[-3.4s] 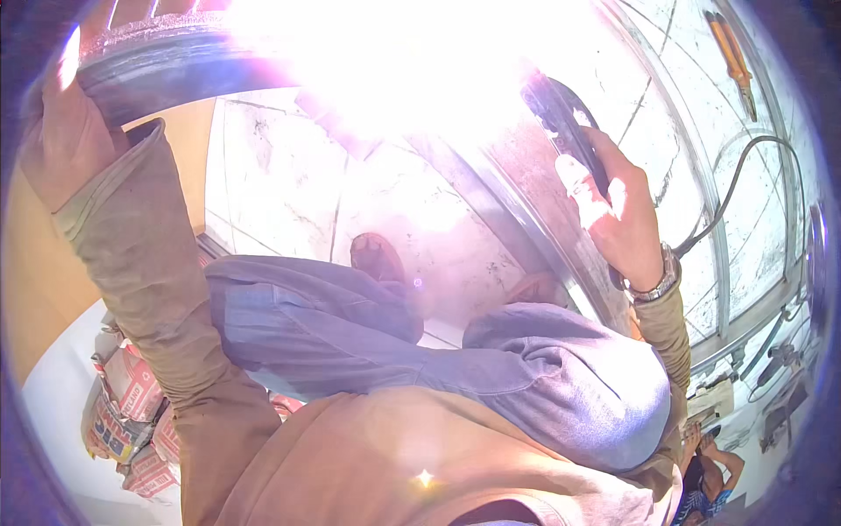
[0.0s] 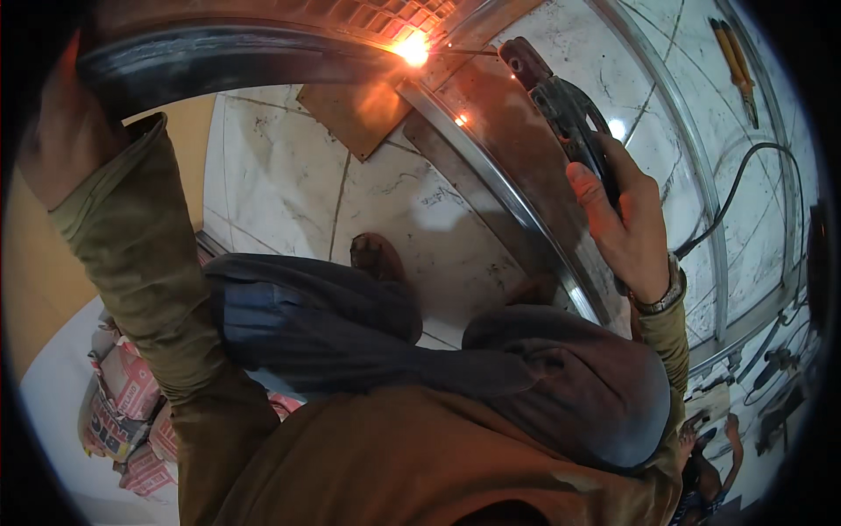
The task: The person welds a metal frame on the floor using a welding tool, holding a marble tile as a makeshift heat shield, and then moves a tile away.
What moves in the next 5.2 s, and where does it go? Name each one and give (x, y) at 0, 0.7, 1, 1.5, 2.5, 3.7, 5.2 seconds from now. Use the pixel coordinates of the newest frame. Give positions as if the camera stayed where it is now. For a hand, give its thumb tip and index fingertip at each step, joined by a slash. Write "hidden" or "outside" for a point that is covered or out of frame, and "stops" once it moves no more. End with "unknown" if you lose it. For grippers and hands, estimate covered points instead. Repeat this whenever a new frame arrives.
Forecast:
black welding electrode holder: (568, 121) (624, 152) (704, 221) hidden (477, 366) hidden hidden
marble tile with brown back: hidden (366, 16) outside hidden outside (371, 195) (365, 183)
right hand: (575, 167)/(579, 147) (616, 203)/(613, 188) (670, 274)/(672, 253) unknown

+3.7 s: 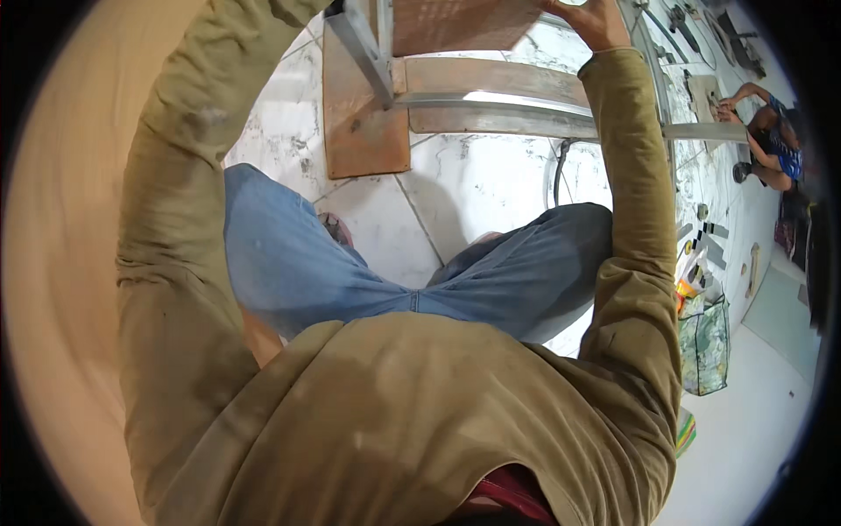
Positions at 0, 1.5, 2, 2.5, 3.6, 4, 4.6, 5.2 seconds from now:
marble tile with brown back: (460, 21) (444, 65) (467, 35) (456, 44) (452, 40) (456, 45) (455, 41) (448, 56)
right hand: (547, 3)/outside (506, 46)/(499, 28) (509, 45)/(506, 32) (503, 46)/(500, 30) (506, 49)/(502, 35) (506, 48)/(502, 33) (502, 49)/(499, 36) (499, 44)/(495, 25)

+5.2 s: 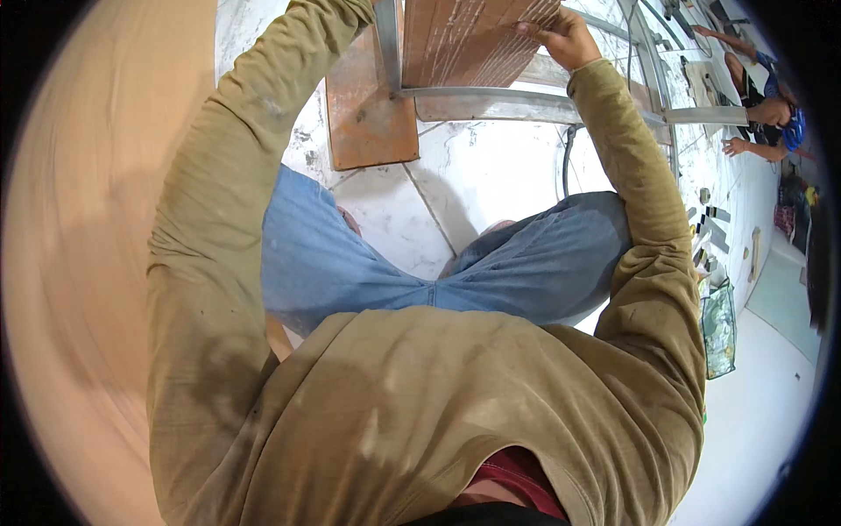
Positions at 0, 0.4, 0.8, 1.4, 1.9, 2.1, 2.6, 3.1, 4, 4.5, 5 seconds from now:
marble tile with brown back: (470, 37) (472, 61) (468, 59) (472, 39) (483, 19) (483, 11) (483, 27) (471, 39) stops
left hand: outside outside outside outside outside outside (426, 1)/outside outside outside outside outside
right hand: (518, 28)/(514, 9) (523, 25)/(518, 8) (520, 27)/(513, 11) (521, 30)/(517, 13) (517, 36)/(515, 19) (517, 34)/(513, 18) (511, 44)/(509, 23) (505, 31)/(507, 1) stops

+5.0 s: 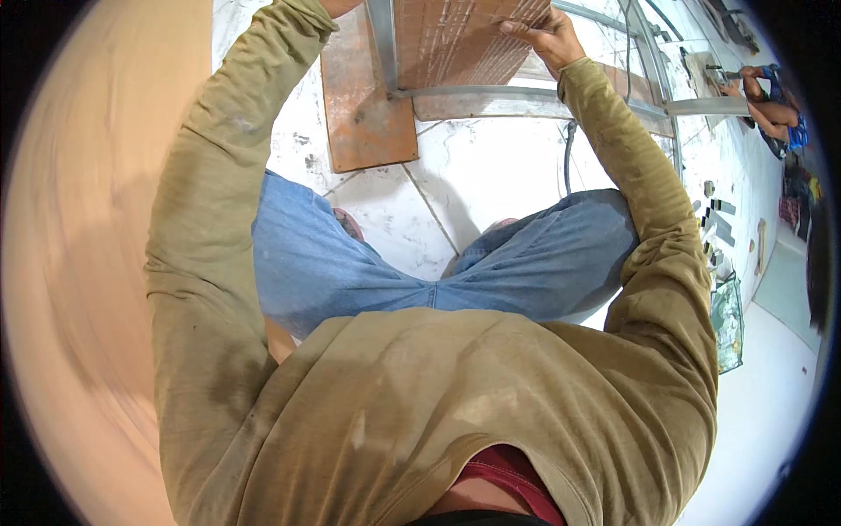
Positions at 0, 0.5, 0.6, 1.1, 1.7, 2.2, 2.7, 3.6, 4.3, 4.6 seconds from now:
black welding electrode holder: hidden hidden hidden hidden hidden (610, 238) (647, 247) (513, 35) (497, 52) (493, 53)
marble tile with brown back: (463, 39) (470, 14) (471, 16) (467, 28) (453, 26) (404, 53) (475, 24) outside outside outside
left hand: outside outside outside outside outside outside/(292, 0) outside outside outside outside
right hand: (501, 29)/(501, 4) (505, 31)/(507, 16) (505, 32)/(507, 19) (503, 32)/(501, 18) (615, 131)/(608, 136) (600, 238)/(587, 250) (647, 244)/(641, 248) (532, 50)/(528, 36) (516, 66)/(509, 52) (513, 67)/(505, 52)

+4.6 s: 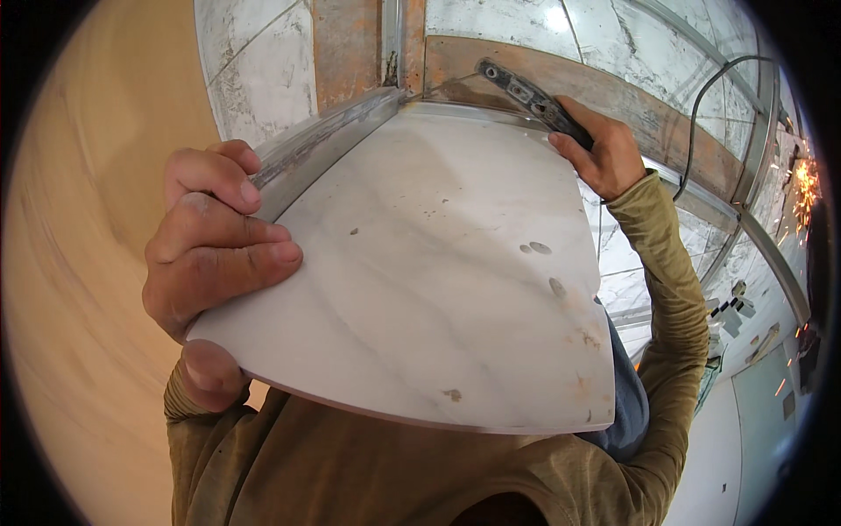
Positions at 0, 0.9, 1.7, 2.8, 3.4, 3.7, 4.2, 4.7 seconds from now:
black welding electrode holder: (539, 105) (534, 97) (530, 100) (524, 95) (539, 85) (528, 92) (521, 93) (521, 89)
marble tile with brown back: (431, 270) (416, 269) (417, 271) (409, 279) (414, 273) (419, 275) (420, 270) (415, 276)
left hand: (213, 378)/(294, 270) (200, 370)/(289, 257) (205, 339)/(283, 256) (199, 347)/(280, 255) (188, 346)/(271, 257) (188, 357)/(272, 252) (187, 333)/(275, 241) (203, 317)/(275, 238)
right hand: (558, 139)/(562, 101) (555, 131)/(556, 89) (561, 132)/(553, 92) (549, 128)/(543, 89) (559, 124)/(555, 83) (553, 125)/(549, 84) (553, 128)/(547, 90) (567, 119)/(557, 84)

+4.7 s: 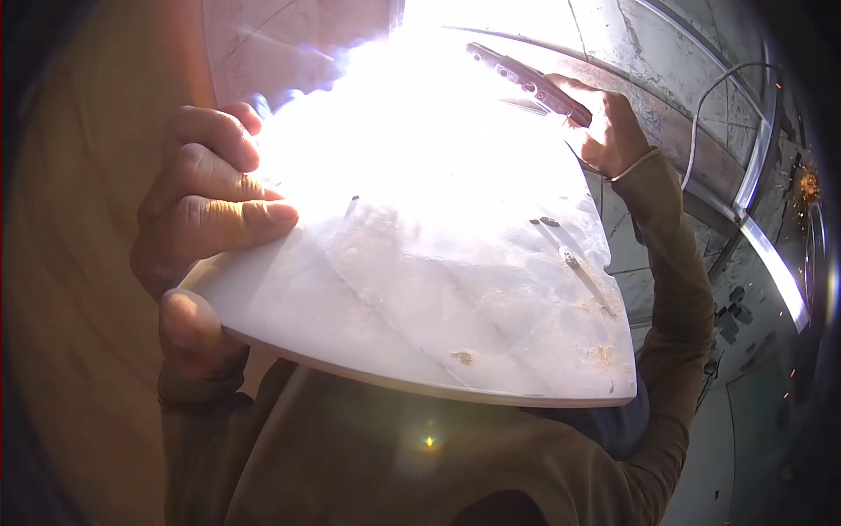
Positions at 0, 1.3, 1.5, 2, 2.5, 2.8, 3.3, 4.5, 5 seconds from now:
left hand: (199, 281)/(284, 204) (167, 317)/(274, 214) (166, 314)/(272, 217) (176, 321)/(276, 218) (182, 320)/(282, 219) (174, 313)/(272, 216) (172, 311)/(272, 219) (186, 334)/(282, 235) (185, 307)/(278, 223)
right hand: (577, 118)/(568, 83) (563, 115)/(551, 79) (563, 113)/(558, 76) (553, 121)/(552, 80) (565, 126)/(565, 96) (555, 122)/(547, 82) (561, 119)/(555, 87) (571, 121)/(567, 86) (558, 121)/(556, 81)

